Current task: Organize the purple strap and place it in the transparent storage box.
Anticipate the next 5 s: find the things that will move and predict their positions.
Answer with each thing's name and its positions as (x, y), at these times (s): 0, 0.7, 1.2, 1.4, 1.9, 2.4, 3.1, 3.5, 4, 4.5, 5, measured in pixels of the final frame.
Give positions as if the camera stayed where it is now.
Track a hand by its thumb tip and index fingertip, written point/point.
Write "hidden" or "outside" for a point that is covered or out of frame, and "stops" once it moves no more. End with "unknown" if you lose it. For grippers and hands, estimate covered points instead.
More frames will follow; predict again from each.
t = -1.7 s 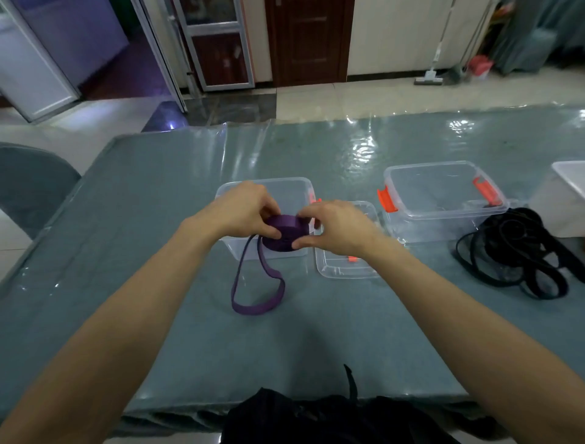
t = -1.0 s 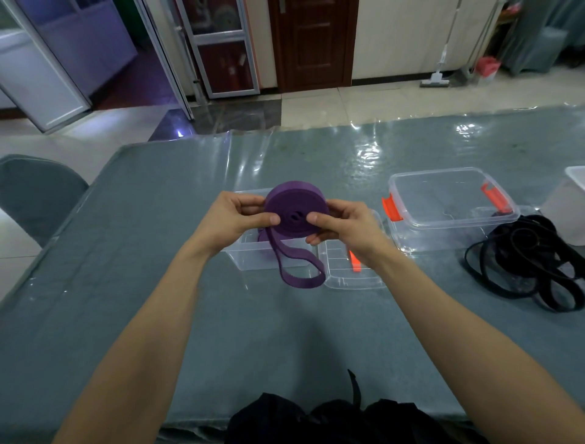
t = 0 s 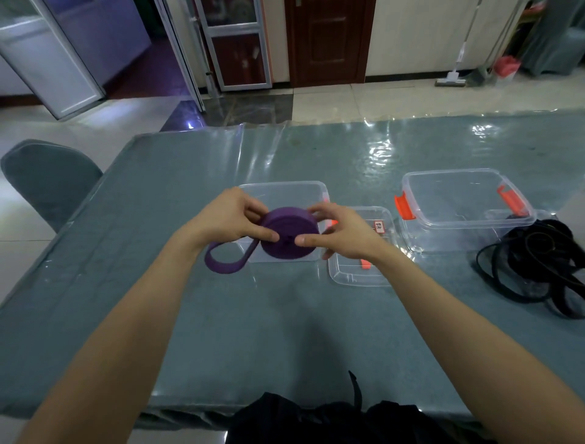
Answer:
purple strap: (288, 233) (288, 215) (295, 220) (287, 213) (284, 187) (285, 226) stops
clear storage box with orange latches: (280, 218) (280, 218) (280, 218) (280, 218) (280, 218) (280, 218) (280, 218) (280, 218) (277, 211) (268, 209) (266, 210)
clear lid with orange handle: (363, 249) (363, 249) (363, 249) (363, 249) (363, 249) (363, 249) (363, 249) (363, 249) (365, 245) (362, 264) (394, 281)
left hand: (278, 240)/(278, 227) (265, 197)/(262, 202) (275, 198)/(284, 194) (265, 187)/(277, 183) (263, 178)/(264, 172) (271, 217)/(273, 214) (270, 227)/(267, 225) (272, 231)/(266, 226) (292, 221)/(288, 221) (270, 241)/(274, 236) (371, 229)/(374, 217)
right hand: (297, 240)/(303, 214) (302, 221)/(301, 215) (304, 216)/(305, 215) (297, 213)/(298, 217) (302, 181)/(294, 194) (282, 225)/(300, 221) (265, 239)/(297, 222) (267, 241)/(299, 220) (357, 229)/(358, 227) (351, 258)/(363, 265) (389, 294)/(403, 291)

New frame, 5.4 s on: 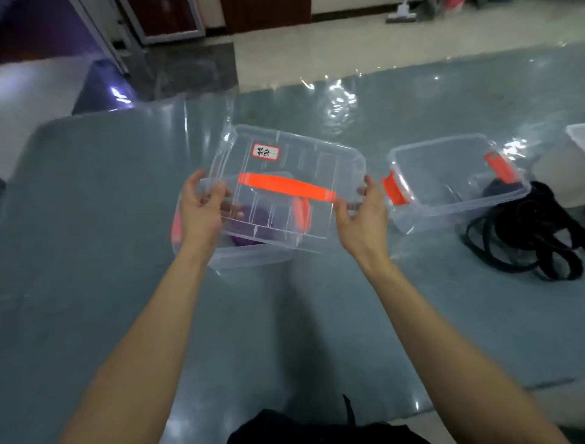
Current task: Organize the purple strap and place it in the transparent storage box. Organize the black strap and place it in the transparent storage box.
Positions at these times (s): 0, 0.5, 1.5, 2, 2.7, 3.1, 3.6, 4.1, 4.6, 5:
clear storage box with orange latches: (238, 229) (240, 231) (247, 231) (269, 224) (260, 223) stops
clear lid with orange handle: (287, 188) (240, 213) (245, 215) (267, 206) (261, 205) stops
thin black strap: (521, 247) (521, 247) (521, 247) (521, 247) (521, 247) (508, 236) (543, 244) (543, 255) (446, 298) (437, 310)
wide black strap: (528, 211) (528, 211) (528, 211) (528, 211) (528, 211) (528, 211) (528, 211) (528, 211) (516, 210) (516, 211)
left hand: (221, 185)/(212, 179) (181, 227)/(178, 227) (188, 232)/(178, 218) (214, 229)/(204, 203) (405, 249)/(398, 246) (472, 269)/(463, 271) (533, 263)/(533, 220) (554, 253)/(541, 254) (430, 308)/(420, 314) (504, 281)/(476, 261)
right hand: (340, 199)/(365, 179) (290, 211)/(302, 189) (299, 207)/(298, 190) (324, 205)/(323, 195) (465, 258)/(466, 264) (531, 253)/(546, 227) outside outside (537, 264)/(534, 241) (547, 255)/(542, 245)

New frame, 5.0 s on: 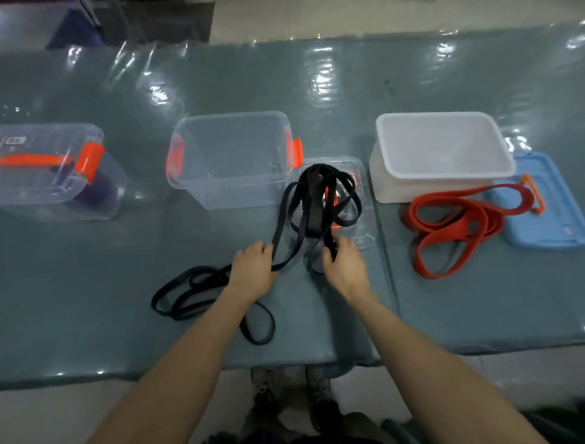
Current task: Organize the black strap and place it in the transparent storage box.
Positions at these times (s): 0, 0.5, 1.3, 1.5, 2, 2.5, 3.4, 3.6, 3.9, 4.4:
thin black strap: (215, 288) (216, 281) (214, 281) (214, 281) (214, 281) (214, 281) (225, 278) (218, 276) (186, 198) (191, 149)
wide black strap: (322, 201) (321, 204) (285, 182) (261, 173) (215, 150) (236, 206) (297, 226) (304, 225) stops
left hand: (280, 269)/(267, 247) (181, 269)/(178, 272) (277, 201)/(278, 161) (245, 180)/(218, 153) (86, 68)/(54, 81) (185, 231)/(176, 169) (213, 295)/(205, 266) (205, 282)/(203, 282) (169, 165)/(175, 166) (60, 73)/(66, 60)
right hand: (326, 249)/(334, 239) (303, 221)/(321, 218) (301, 195)/(284, 158) (291, 177)/(283, 155) (246, 182)/(247, 164) (225, 187)/(231, 193) (300, 229)/(311, 219) (249, 244)/(258, 223) (195, 226)/(196, 177) (233, 115)/(225, 93)

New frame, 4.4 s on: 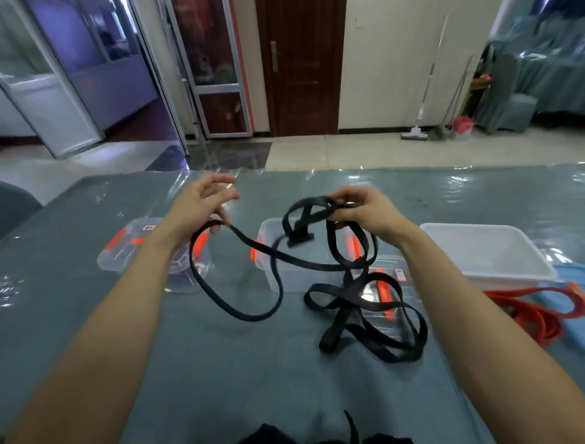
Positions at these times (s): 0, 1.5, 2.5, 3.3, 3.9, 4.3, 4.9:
thin black strap: (297, 238) (330, 274) (303, 215) (325, 185) (339, 176) (336, 200) (333, 191)
left hand: (235, 191)/(235, 184) (351, 225)/(356, 225) (313, 155)/(318, 136) (326, 187)/(332, 181) (337, 184)/(340, 173) (332, 202)/(335, 194) (330, 194)/(334, 184)
right hand: (330, 218)/(326, 205) (394, 207)/(366, 189) (324, 126)/(324, 118) (343, 180)/(348, 195) (353, 170)/(345, 182) (335, 203)/(339, 200) (335, 198)/(343, 196)

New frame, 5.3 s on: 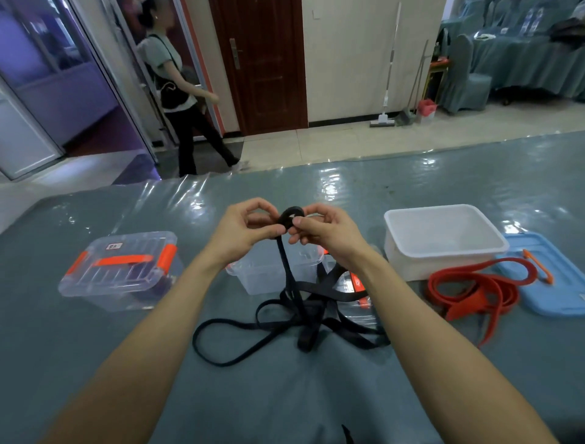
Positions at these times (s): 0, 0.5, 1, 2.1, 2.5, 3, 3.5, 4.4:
thin black strap: (291, 218) (278, 272) (286, 233) (284, 242) (289, 223) (284, 247) (290, 209) (294, 203)
left hand: (284, 231)/(276, 219) (270, 274)/(275, 267) (283, 242)/(275, 229) (279, 247)/(273, 234) (282, 232)/(281, 218) (274, 253)/(277, 244) (282, 218)/(281, 205) (284, 215)/(282, 207)
right hand: (295, 222)/(296, 220) (279, 279)/(283, 273) (290, 238)/(288, 236) (291, 249)/(291, 241) (297, 229)/(295, 224) (289, 246)/(292, 228) (302, 215)/(297, 213) (306, 207)/(300, 207)

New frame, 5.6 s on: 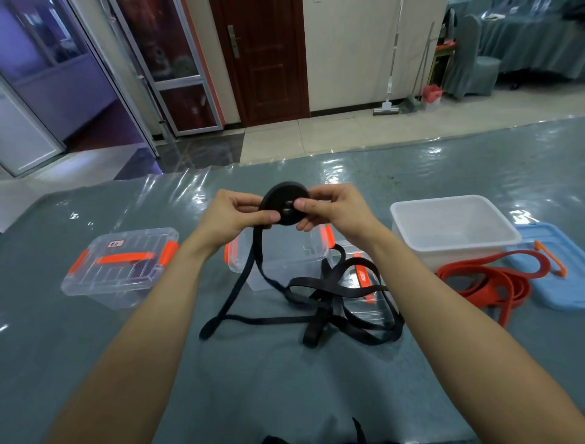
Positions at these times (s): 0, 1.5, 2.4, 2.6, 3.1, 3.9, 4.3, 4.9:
thin black strap: (286, 203) (277, 164) (276, 191) (276, 189) (283, 170) (270, 220) (271, 193) (277, 178)
left hand: (278, 217)/(276, 205) (263, 158)/(261, 150) (262, 192)/(260, 180) (263, 184)/(261, 174) (263, 170)/(261, 163) (263, 215)/(266, 207) (256, 193)/(257, 181) (265, 192)/(266, 186)
right hand: (298, 205)/(296, 202) (289, 169)/(287, 168) (287, 183)/(285, 182) (290, 181)/(286, 181) (302, 166)/(294, 172) (272, 218)/(275, 194) (280, 190)/(279, 188) (288, 178)/(285, 184)

